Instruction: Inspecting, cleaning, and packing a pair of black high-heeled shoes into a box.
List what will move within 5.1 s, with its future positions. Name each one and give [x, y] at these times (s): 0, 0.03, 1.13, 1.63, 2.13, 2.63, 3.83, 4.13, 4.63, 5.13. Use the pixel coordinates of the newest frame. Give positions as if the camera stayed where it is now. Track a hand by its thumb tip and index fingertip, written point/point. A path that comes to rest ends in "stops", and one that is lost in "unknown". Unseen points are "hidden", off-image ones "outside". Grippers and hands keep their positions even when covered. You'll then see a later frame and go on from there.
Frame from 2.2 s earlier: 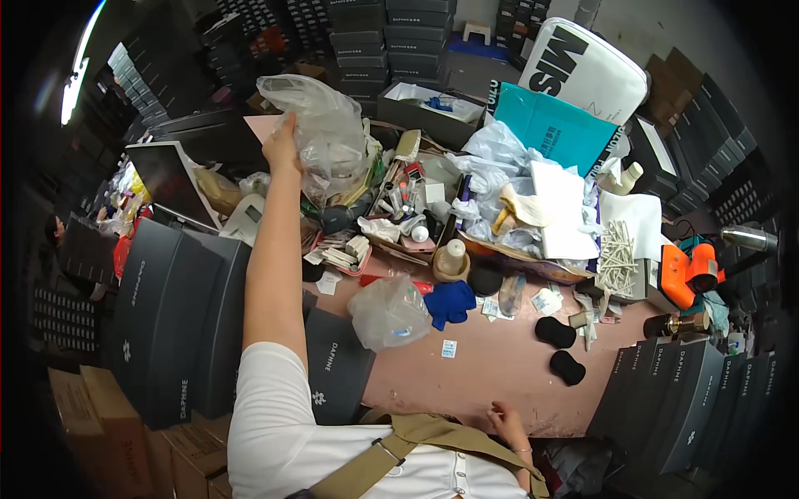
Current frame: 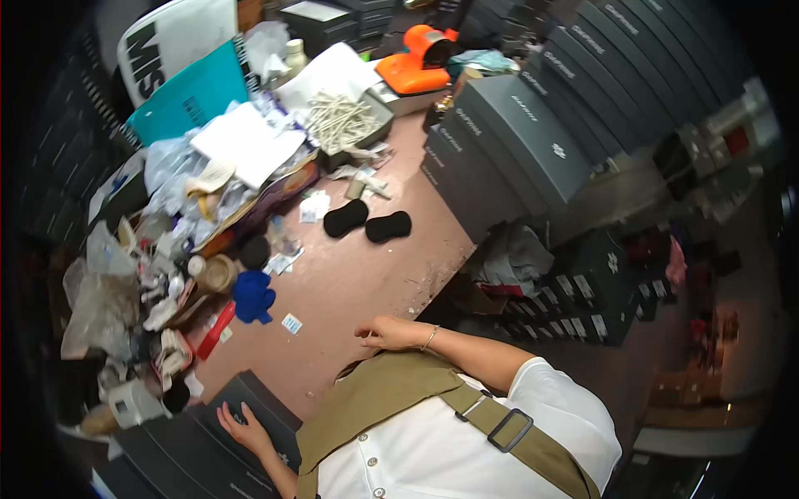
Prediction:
gray shoebox lid: [260, 412] [260, 415] [327, 311] [293, 337] [247, 398] stops
gray shoebox base: [237, 399] [231, 404] [338, 334] [290, 328] [290, 328] [290, 328] [290, 328] [314, 329] [319, 326] [320, 329]
white foam wrapping sheet: hidden hidden hidden [314, 305] [298, 334] [288, 318] [293, 329] [316, 290] [316, 276] [299, 297]
white shoe dust bag: hidden hidden hidden hidden hidden [321, 365] [385, 282] stops
left hand: [237, 405]/[220, 402] [247, 417]/[230, 415] [315, 378]/[289, 384] [274, 382]/[271, 370] [352, 377]/[349, 355] [339, 364]/[310, 339] [322, 359]/[295, 345] [332, 355]/[302, 349] [317, 351]/[291, 337] [305, 367]/[299, 349]
right hand: [362, 343]/[356, 333] [362, 345]/[356, 336] [344, 306]/[346, 291] [316, 342]/[322, 325] [354, 341]/[343, 329] [351, 355]/[330, 327] [338, 290]/[336, 289] [374, 259]/[371, 261] [341, 315]/[323, 290] [339, 293]/[341, 273]

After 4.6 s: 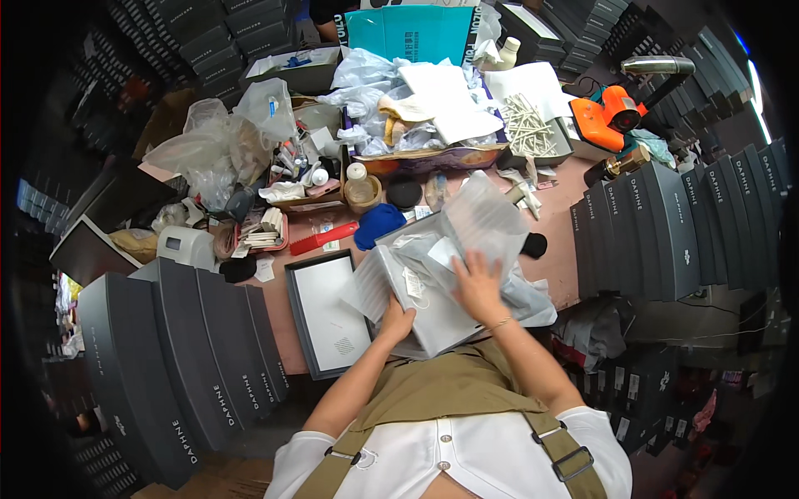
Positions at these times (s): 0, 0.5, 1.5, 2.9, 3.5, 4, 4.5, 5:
white foam wrapping sheet: [468, 243] [448, 253] [455, 242] stops
white shoe dust bag: [437, 259] [437, 259] [430, 276] [405, 305] [349, 289] [389, 310] [370, 298] [370, 298]
black high-heeled shoe: hidden hidden hidden hidden [458, 298] [415, 276] [402, 266] [438, 271]
white shoe support stick: hidden hidden hidden hidden [456, 283] [432, 285] [415, 300] [484, 267]
left hand: [410, 308]/[393, 282] [398, 314]/[399, 296] [436, 312]/[439, 308] [341, 297]/[347, 281] [254, 266]/[266, 248] [371, 305]/[372, 287] [411, 291]/[385, 265] [427, 303]/[419, 267]
right hand: [457, 288]/[457, 259] [479, 268]/[483, 253] [450, 268]/[450, 235] [463, 304]/[444, 285] [478, 285]/[449, 276] [452, 308]/[441, 280] [412, 317]/[412, 310] [486, 290]/[484, 285]

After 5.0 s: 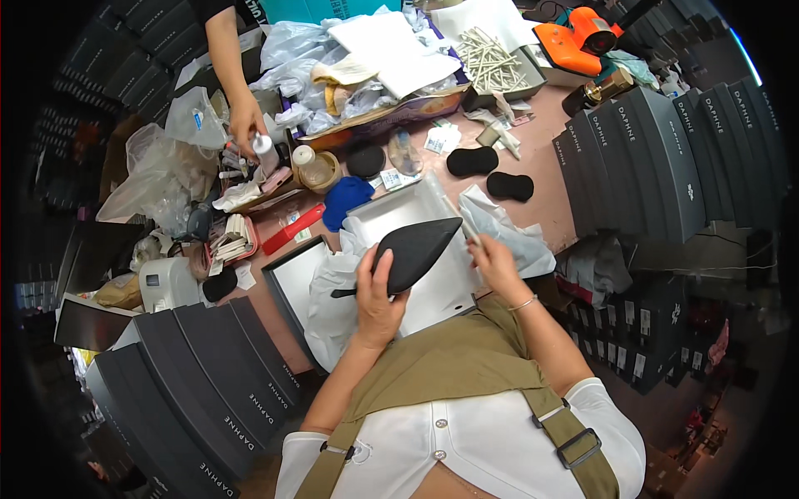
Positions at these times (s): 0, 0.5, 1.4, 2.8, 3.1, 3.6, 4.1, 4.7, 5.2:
white shoe dust bag: [509, 237] [509, 237] [390, 272] [371, 290] [307, 239] [311, 297] stops
black high-heeled shoe: hidden hidden hidden [491, 280] [434, 226] [363, 271] [366, 275] [395, 294] [393, 297]
white shoe support stick: [464, 226] [492, 227] [402, 307] [506, 235] [507, 228] [418, 276] [499, 104] hidden hidden
white shoe support stick: hidden hidden hidden hidden [444, 227] [374, 276] [497, 108] hidden hidden
white paper toe stuffing: hidden hidden hidden hidden [409, 210] [340, 252] [355, 244] [376, 266] [395, 284]
left hand: [408, 282]/[388, 250] [394, 277]/[363, 254] [347, 266]/[354, 245] [285, 293]/[277, 278] [303, 309]/[303, 301] [324, 267]/[359, 250] [323, 252]/[370, 245] [351, 275]/[387, 260] [352, 277]/[382, 265]
right hand: [472, 251]/[468, 245] [502, 253]/[507, 233] [435, 282]/[421, 268] [480, 277]/[455, 266] [479, 249]/[470, 226] [420, 296]/[409, 270] [504, 142]/[496, 132] [377, 271]/[377, 263] [405, 304]/[412, 295]

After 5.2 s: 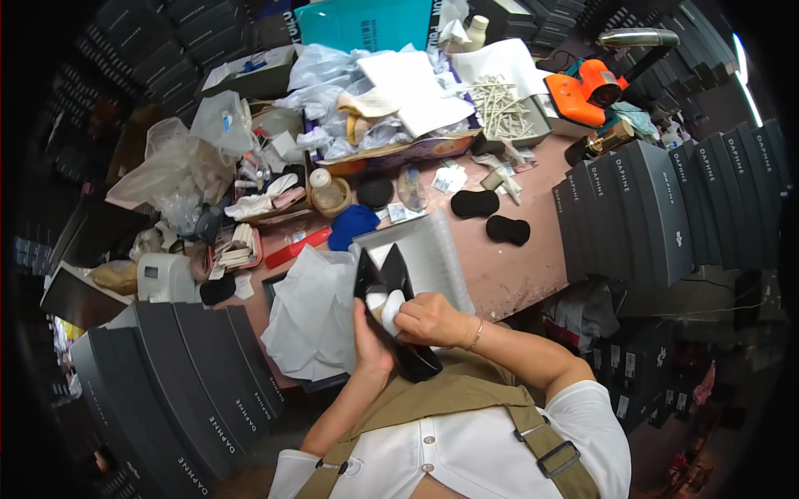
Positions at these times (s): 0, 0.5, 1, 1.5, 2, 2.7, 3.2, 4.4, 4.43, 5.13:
black high-heeled shoe: [391, 322] [389, 316] [400, 306] [387, 313] [398, 295] [397, 335] [380, 332] [392, 345] [391, 347] [387, 340]
white paper toe stuffing: [393, 309] [419, 274] stops
left hand: [354, 299]/[383, 291] [353, 299]/[391, 295] [365, 288]/[403, 286] [352, 299]/[388, 292] [362, 277]/[402, 270] [354, 314]/[388, 305] [348, 319]/[377, 307] [350, 290]/[365, 296] [353, 291]/[368, 297] [350, 284]/[371, 290]
right hand: [402, 329]/[410, 321] [505, 155]/[510, 142] [487, 163]/[485, 158] [455, 147]/[450, 135] [441, 150]/[448, 142] [399, 336]/[400, 331] [355, 332]/[355, 321] [371, 325]/[379, 321] [374, 328]/[381, 322] [398, 359]/[384, 348]

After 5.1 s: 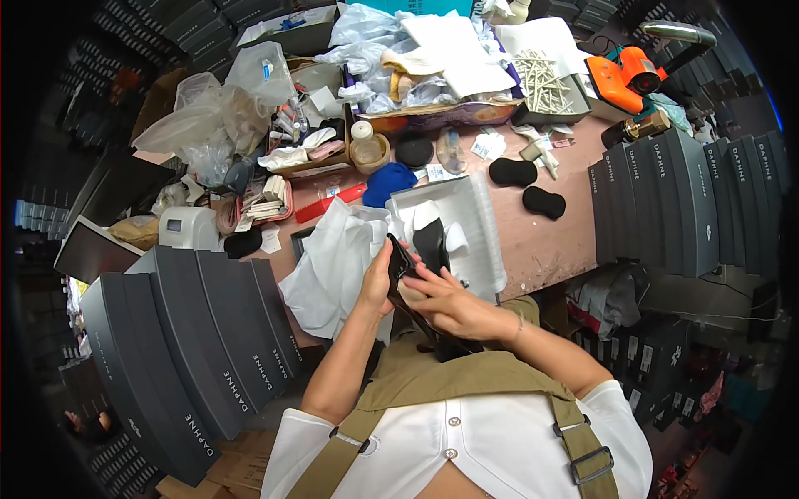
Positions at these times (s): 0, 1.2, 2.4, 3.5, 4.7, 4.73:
black high-heeled shoe: [418, 299] [407, 286] [407, 279] [411, 282] [421, 284] [422, 283]
white paper toe stuffing: [456, 237] hidden [400, 260] [405, 261] [416, 263] [416, 262]
left hand: [385, 239]/[406, 247] [372, 272]/[406, 263] [381, 260]/[416, 262] [388, 266]/[416, 267] [407, 272]/[410, 263] [409, 272]/[412, 263]
right hand: [428, 319]/[415, 307] [423, 218]/[439, 209] [464, 242]/[457, 230] [460, 254]/[452, 237] [420, 269]/[421, 245] [420, 264]/[423, 234]

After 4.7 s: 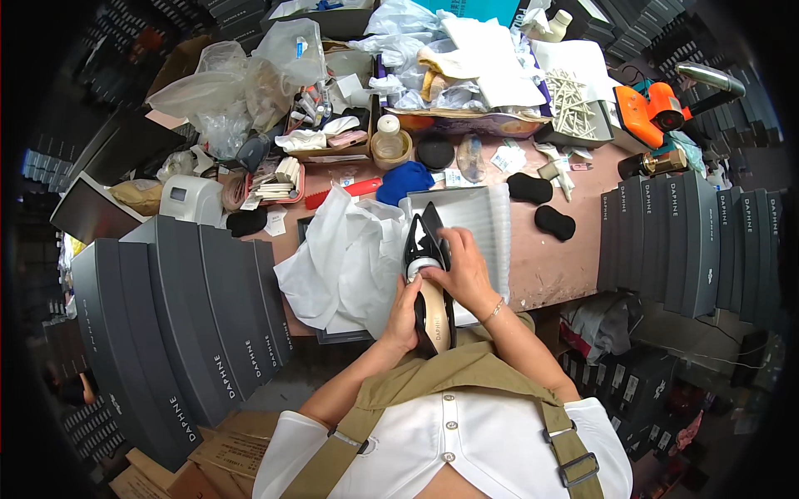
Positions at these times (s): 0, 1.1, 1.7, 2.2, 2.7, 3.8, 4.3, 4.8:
black high-heeled shoe: [433, 225] [433, 225] [433, 225] [433, 225] [433, 225] [385, 267] [385, 281] [427, 259]
black high-heeled shoe: [429, 289] [494, 292] [477, 213] [383, 254] [364, 272] [359, 248] stops
black polishing sponge: [554, 222] [554, 222] [539, 228] [445, 345] [469, 281] [490, 289] [450, 364] [521, 221]
left hand: [416, 277]/[420, 267] [427, 271]/[456, 283] [426, 236]/[446, 237] [370, 242]/[387, 239] [346, 258]/[371, 255] [384, 256]/[414, 255] [392, 247]/[416, 255] [437, 276]/[462, 287]
right hand: [429, 270]/[437, 241] [448, 299]/[439, 271] [537, 245]/[541, 229] [442, 314]/[429, 308] [462, 283]/[455, 268] [487, 298]/[487, 276] [452, 333]/[436, 333] [444, 258]/[441, 237]

